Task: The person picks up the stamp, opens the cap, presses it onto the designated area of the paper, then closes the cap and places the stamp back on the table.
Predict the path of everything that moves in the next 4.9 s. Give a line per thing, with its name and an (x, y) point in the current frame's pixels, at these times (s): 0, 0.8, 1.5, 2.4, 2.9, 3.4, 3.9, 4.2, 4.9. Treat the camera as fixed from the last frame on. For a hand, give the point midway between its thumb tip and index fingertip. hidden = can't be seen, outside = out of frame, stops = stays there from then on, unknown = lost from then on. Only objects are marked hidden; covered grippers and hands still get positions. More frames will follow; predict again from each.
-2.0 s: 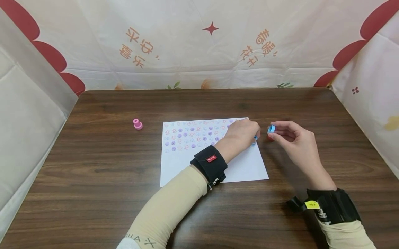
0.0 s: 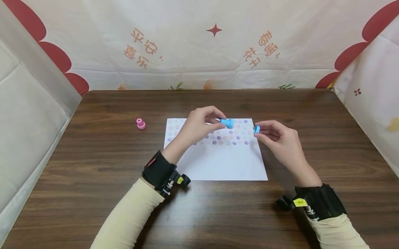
blue stamp: (227, 123) (219, 126) (220, 128) (222, 131) (221, 132) (220, 133) (221, 134) (221, 134) (222, 129)
blue stamp cap: (257, 129) (250, 130) (235, 128) (229, 131) (228, 132) (227, 133) (227, 134) (228, 135) (230, 129)
left hand: (231, 123) (222, 126) (223, 128) (225, 131) (225, 132) (224, 134) (225, 134) (225, 135) (222, 130)
right hand: (262, 131) (256, 131) (241, 130) (235, 133) (233, 134) (231, 135) (229, 136) (229, 136) (231, 131)

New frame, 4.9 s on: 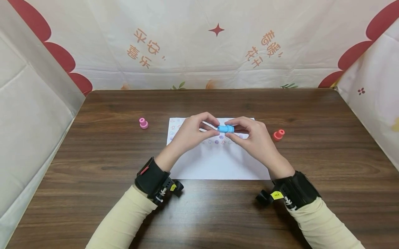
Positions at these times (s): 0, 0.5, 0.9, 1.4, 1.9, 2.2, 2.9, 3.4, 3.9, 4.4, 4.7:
blue stamp: (224, 129) (231, 123) (243, 116) (267, 106) (287, 102) (297, 104) (304, 109) (301, 113) (296, 121) (292, 126) (291, 127)
blue stamp cap: (232, 129) (239, 123) (250, 118) (272, 109) (285, 107) (292, 107) (299, 113) (297, 117) (292, 124) (287, 129) (287, 129)
left hand: (225, 129) (216, 122) (203, 115) (185, 110) (165, 109) (155, 105) (147, 111) (149, 117) (149, 120) stops
right hand: (233, 131) (238, 124) (249, 117) (272, 108) (289, 103) (299, 104) (307, 110) (306, 114) (301, 121) (297, 126) (297, 127)

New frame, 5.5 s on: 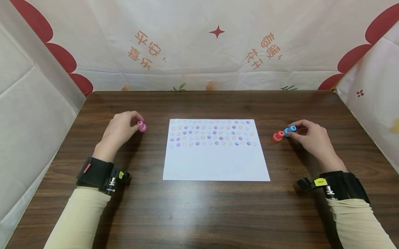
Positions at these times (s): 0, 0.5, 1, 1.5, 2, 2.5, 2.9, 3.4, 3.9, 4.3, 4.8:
pink stamp: (142, 125) (141, 125) (139, 125) (138, 124) (139, 120) (144, 114) (149, 114) (152, 118) (156, 121) (162, 123) (173, 129)
pink stamp cap: (143, 129) (142, 129) (141, 129) (140, 128) (142, 123) (149, 116) (155, 116) (158, 120) (163, 122) (169, 124) (180, 130)
left hand: (147, 124) (147, 124) (145, 123) (144, 122) (144, 118) (150, 113) (155, 114) (158, 118) (162, 121) (167, 124) (177, 130)
right hand: (296, 130) (296, 130) (296, 129) (299, 127) (300, 121) (293, 115) (282, 113) (273, 115) (268, 117) (264, 118) (258, 122)

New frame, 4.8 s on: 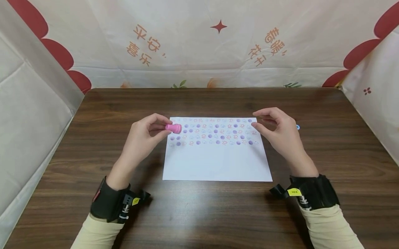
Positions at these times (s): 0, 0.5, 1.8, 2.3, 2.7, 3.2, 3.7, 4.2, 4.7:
pink stamp: (173, 128) (183, 133) (197, 143) (201, 147) (204, 148) (206, 150) (206, 150) (206, 149) (193, 138)
pink stamp cap: (180, 129) (191, 134) (204, 143) (208, 147) (211, 149) (213, 150) (213, 150) (213, 150) (223, 140)
left hand: (177, 129) (187, 135) (201, 145) (205, 148) (207, 150) (210, 152) (210, 151) (207, 149) (196, 139)
right hand: (261, 120) (250, 125) (225, 143) (220, 147) (216, 150) (214, 152) (215, 152) (217, 150) (227, 142)

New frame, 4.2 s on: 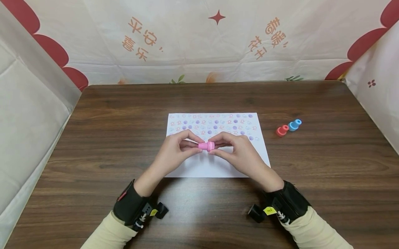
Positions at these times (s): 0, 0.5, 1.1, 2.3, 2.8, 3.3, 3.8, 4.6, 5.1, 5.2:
pink stamp: (205, 146) (191, 134) (177, 131) (164, 141) (168, 146) stops
pink stamp cap: (213, 146) (222, 136) (227, 136) (232, 139) (232, 140) (233, 140) (232, 140) (229, 143) stops
left hand: (206, 146) (194, 136) (180, 132) (168, 140) (174, 147) stops
right hand: (217, 147) (226, 138) (231, 138) (236, 141) (236, 142) (237, 142) (236, 143) (232, 146) stops

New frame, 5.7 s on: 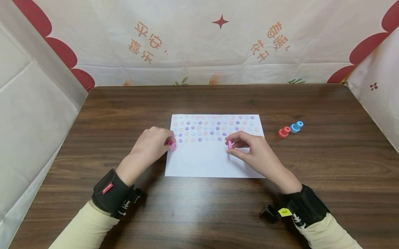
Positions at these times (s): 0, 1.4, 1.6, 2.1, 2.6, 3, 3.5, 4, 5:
pink stamp: (172, 145) (169, 140) (171, 138) (176, 139) (185, 141) (195, 144) (206, 148) (210, 150) (223, 141)
pink stamp cap: (229, 145) (231, 146) (230, 145) (229, 146) (228, 146) (225, 147) (220, 148) (217, 150) (231, 142)
left hand: (179, 146) (176, 143) (177, 141) (180, 141) (191, 143) (200, 146) (212, 149) (216, 151) (211, 145)
right hand: (234, 147) (235, 148) (234, 148) (234, 148) (232, 148) (228, 149) (223, 149) (220, 152) (228, 144)

